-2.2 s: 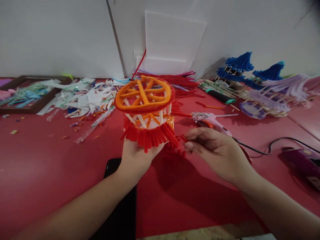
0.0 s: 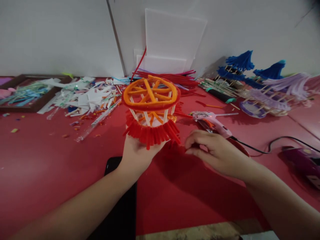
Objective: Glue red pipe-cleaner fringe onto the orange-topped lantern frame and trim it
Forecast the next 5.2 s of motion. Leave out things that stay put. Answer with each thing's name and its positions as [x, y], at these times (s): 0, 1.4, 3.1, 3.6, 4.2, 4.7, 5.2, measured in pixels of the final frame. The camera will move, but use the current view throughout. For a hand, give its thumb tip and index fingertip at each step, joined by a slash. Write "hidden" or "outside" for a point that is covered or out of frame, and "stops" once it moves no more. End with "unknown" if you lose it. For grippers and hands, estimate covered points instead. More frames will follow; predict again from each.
orange-topped lantern frame with red fringe: [151, 110] [176, 122] [172, 118] [179, 122] [180, 121] [158, 111] [153, 109]
left hand: [166, 137]/[159, 125] [182, 151]/[176, 132] [179, 149]/[167, 125] [181, 156]/[168, 129] [179, 153]/[166, 130] [168, 141]/[161, 130] [166, 137]/[156, 131]
right hand: [188, 149]/[188, 153] [195, 148]/[203, 139] [194, 149]/[199, 139] [193, 153]/[205, 147] [196, 144]/[203, 140] [177, 150]/[175, 156] [175, 152]/[172, 153]

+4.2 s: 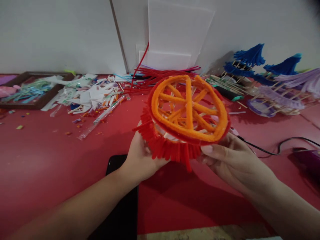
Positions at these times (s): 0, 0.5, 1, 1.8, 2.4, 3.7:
orange-topped lantern frame with red fringe: [184, 120] [160, 109] [156, 107] [167, 114] [179, 120] [185, 124]
left hand: [182, 153]/[169, 129] [171, 140]/[163, 129] [169, 136]/[158, 130] [179, 145]/[170, 133] [183, 151]/[172, 127] [185, 157]/[175, 129]
right hand: [201, 145]/[208, 140] [180, 149]/[178, 155] [177, 151]/[175, 152] [201, 145]/[212, 133] [201, 145]/[208, 131] [209, 157]/[206, 146]

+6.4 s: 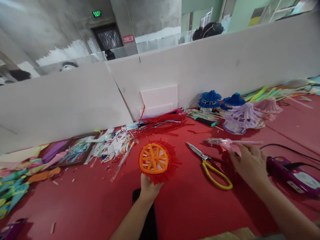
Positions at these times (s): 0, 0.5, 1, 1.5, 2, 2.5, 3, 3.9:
orange-topped lantern frame with red fringe: [157, 160] [157, 160] [159, 162] [162, 167] [160, 163] [172, 165] [164, 161] [164, 161]
left hand: [166, 177]/[161, 167] [165, 177]/[158, 165] [166, 180]/[159, 167] [167, 180]/[163, 173] [168, 180]/[161, 167] [141, 164]/[153, 149] [155, 174]/[138, 147] [161, 182]/[143, 151]
right hand: [230, 149]/[227, 145] [177, 166]/[181, 155] [173, 165]/[179, 155] [182, 153]/[180, 157] [172, 164]/[171, 166] [180, 158]/[177, 157] [178, 143]/[175, 145] [179, 150]/[179, 148]

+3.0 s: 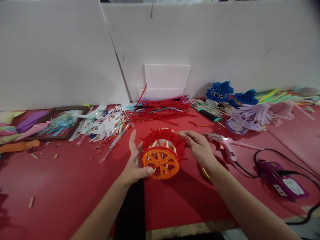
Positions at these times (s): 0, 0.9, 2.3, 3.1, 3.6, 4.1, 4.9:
orange-topped lantern frame with red fringe: [162, 153] [163, 153] [167, 159] [167, 160] [166, 153] [162, 146] [170, 163]
left hand: [152, 169]/[133, 133] [158, 177]/[138, 138] [166, 185]/[144, 141] [165, 184]/[144, 141] [169, 181]/[143, 138] [166, 177]/[139, 138] [167, 189]/[150, 146]
right hand: [181, 136]/[177, 137] [182, 143]/[183, 142] [179, 144]/[177, 141] [183, 147]/[181, 145] [185, 166]/[183, 162] [181, 156]/[181, 156] [191, 149]/[188, 147]

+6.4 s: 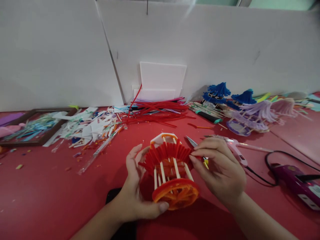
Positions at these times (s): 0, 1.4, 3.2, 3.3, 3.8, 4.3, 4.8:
orange-topped lantern frame with red fringe: [170, 171] [172, 174] [163, 158] [163, 160] [173, 177] [173, 177] [171, 175]
left hand: [168, 209]/[143, 147] [171, 208]/[149, 152] unknown
right hand: [193, 157]/[193, 157] [193, 160]/[193, 162] [187, 171]/[190, 172] [196, 177]/[193, 170] [195, 156]/[191, 151] [194, 159]/[190, 155] [192, 159]/[189, 155]

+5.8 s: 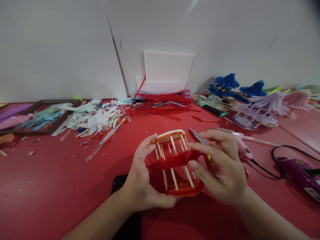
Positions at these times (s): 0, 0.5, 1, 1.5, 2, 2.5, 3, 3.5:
orange-topped lantern frame with red fringe: [175, 163] [178, 166] [167, 152] [170, 139] [164, 143] [176, 160] stops
left hand: [175, 194]/[153, 148] [175, 197]/[155, 148] [171, 178]/[143, 137] [169, 188]/[139, 131] [170, 177]/[145, 134] [176, 197]/[149, 139] unknown
right hand: [193, 157]/[190, 146] [195, 161]/[192, 159] [187, 177]/[189, 159] [190, 153]/[196, 154] [183, 164]/[189, 160] [202, 145]/[197, 133] [200, 147]/[202, 148] [200, 149]/[203, 149]

